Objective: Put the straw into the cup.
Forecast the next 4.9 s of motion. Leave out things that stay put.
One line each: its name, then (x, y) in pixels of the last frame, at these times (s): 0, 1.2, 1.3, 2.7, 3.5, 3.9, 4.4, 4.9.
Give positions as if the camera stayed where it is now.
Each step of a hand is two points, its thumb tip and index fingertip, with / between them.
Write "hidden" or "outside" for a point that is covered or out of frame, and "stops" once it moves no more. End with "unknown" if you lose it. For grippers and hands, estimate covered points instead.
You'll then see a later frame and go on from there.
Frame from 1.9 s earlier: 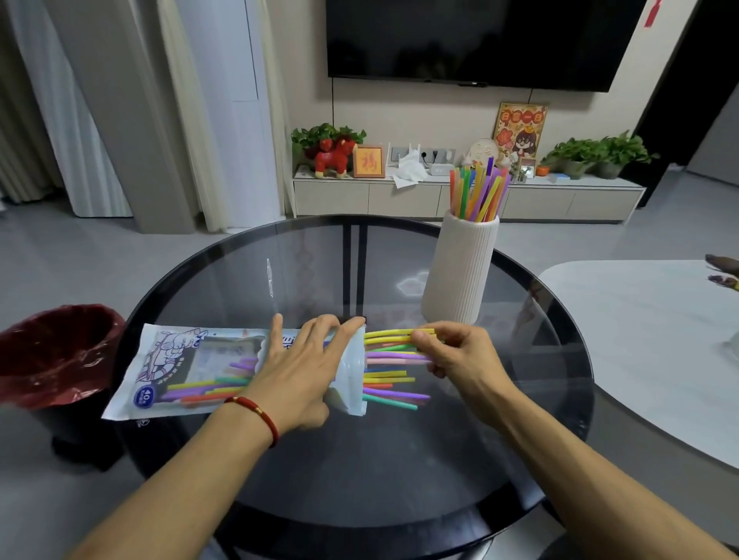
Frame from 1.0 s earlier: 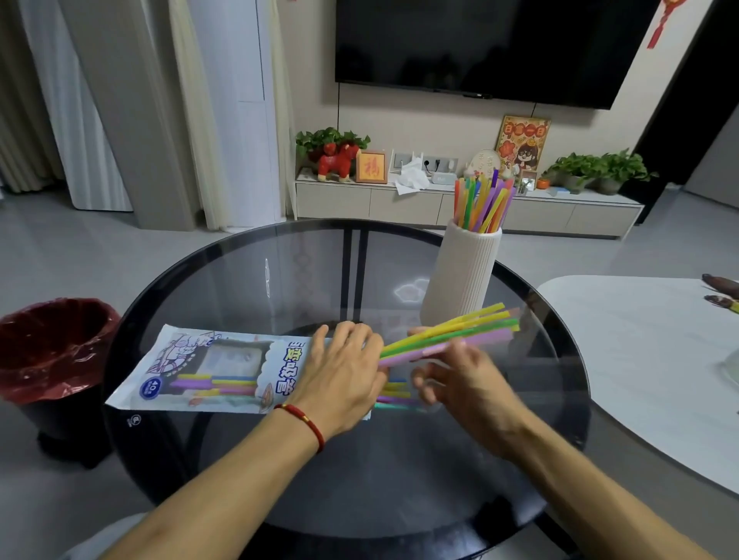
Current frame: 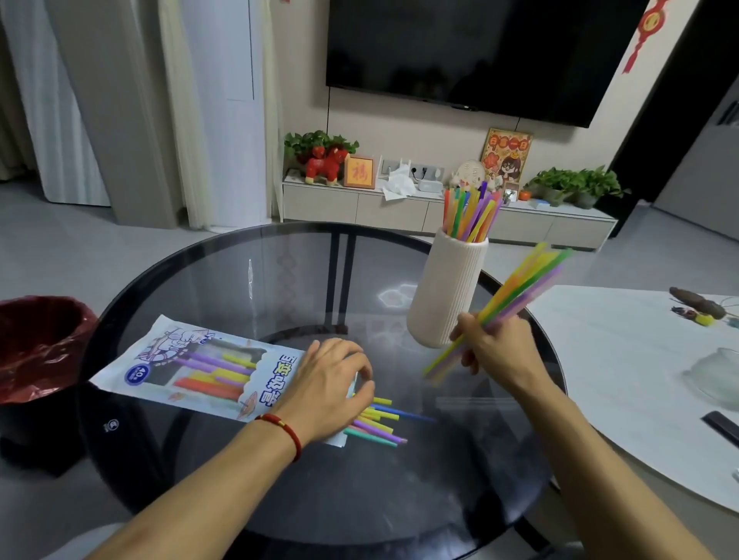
plastic straw package: (225, 375) (225, 375) (225, 375) (227, 372) (225, 373) (204, 381) stops
bunch of yellow, green and lilac straws: (497, 314) (501, 171) (495, 184) (471, 214) hidden hidden hidden hidden
bunch of yellow, blue and teal straws: (372, 421) (372, 421) (372, 421) (372, 421) (359, 384) (355, 383) (371, 375) (399, 357)
left hand: (374, 380)/(366, 379) (359, 361)/(362, 343) (359, 360)/(361, 343) (350, 456)/(347, 350) (350, 428)/(343, 342) (353, 432)/(344, 356) (355, 390)/(341, 374) (362, 380)/(350, 372)
right hand: (467, 318)/(457, 339) (475, 152)/(491, 163) (475, 153)/(499, 153) (481, 187)/(474, 177) (365, 375)/(368, 383) (402, 369)/(396, 369) (443, 347)/(424, 354) (384, 338)/(379, 359)

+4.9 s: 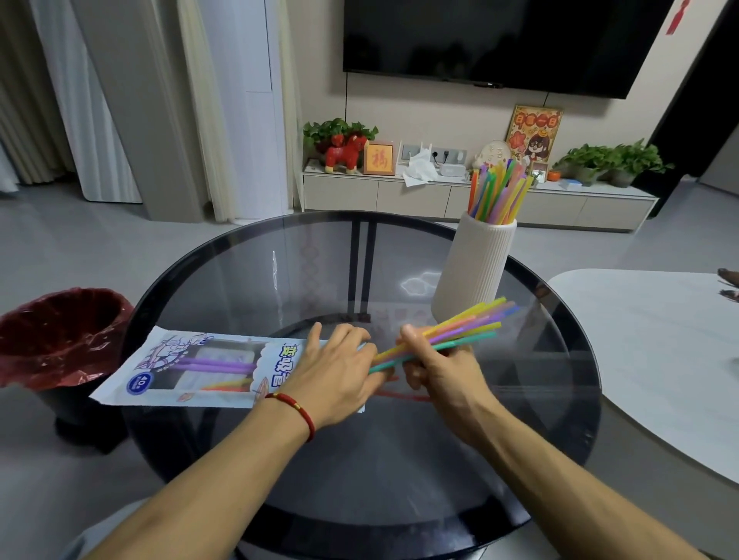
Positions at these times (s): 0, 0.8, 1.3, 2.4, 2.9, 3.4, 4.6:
bunch of yellow, blue and teal straws: (421, 343) (517, 264) (498, 304) (563, 118) (527, 129) (517, 173) (504, 201)
left hand: (384, 366)/(372, 358) (379, 378)/(361, 380) (383, 376)/(373, 370) (389, 355)/(389, 340) (391, 356)/(390, 341) (390, 355)/(390, 340) (367, 440)/(372, 339)
right hand: (405, 324)/(401, 346) (474, 286)/(485, 304) (455, 329)/(460, 345) (510, 165)/(508, 189) (488, 161)/(504, 178) (503, 146)/(534, 142) (421, 410)/(427, 403)

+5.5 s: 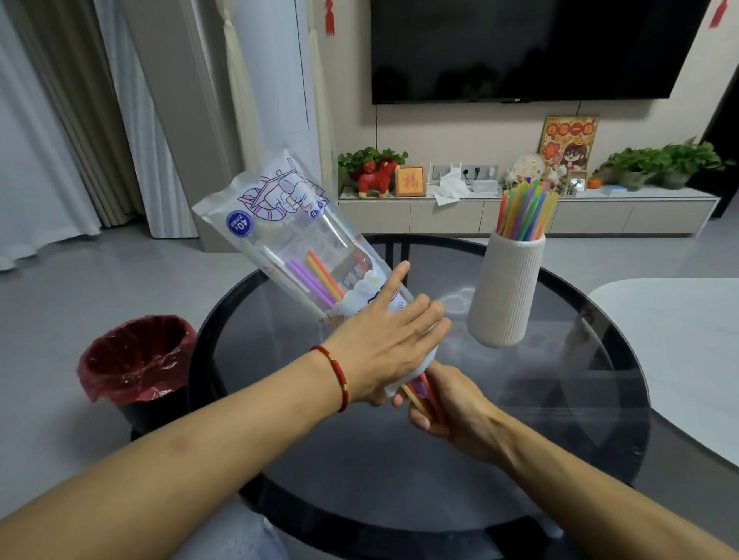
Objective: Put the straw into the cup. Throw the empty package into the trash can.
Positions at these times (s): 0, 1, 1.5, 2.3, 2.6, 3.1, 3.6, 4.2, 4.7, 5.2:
plastic straw package: (318, 263) (274, 370) (270, 374) (270, 374) (270, 374) (270, 374) (270, 374) (270, 374) (277, 372) (269, 364)
bunch of purple, red and orange straws: (364, 335) (482, 385) (522, 340) (553, 299) (683, 184) (587, 135) (561, 160) (527, 206) hidden hidden
left hand: (386, 396)/(434, 311) (400, 433)/(400, 345) (473, 381)/(457, 389) (417, 369)/(426, 352) (415, 363)/(425, 341) (420, 364)/(429, 343) (419, 365)/(427, 343) (408, 362)/(419, 341) (382, 386)/(380, 343) (280, 388)/(253, 348)
right hand: (411, 359)/(390, 386) (550, 378)/(534, 373) (537, 336)/(513, 343) (488, 320)/(490, 331) (576, 191)/(564, 209) (541, 188)/(537, 209) (522, 154)/(542, 166) (532, 182)/(535, 155) (452, 268)/(446, 258) (338, 352)/(332, 360)

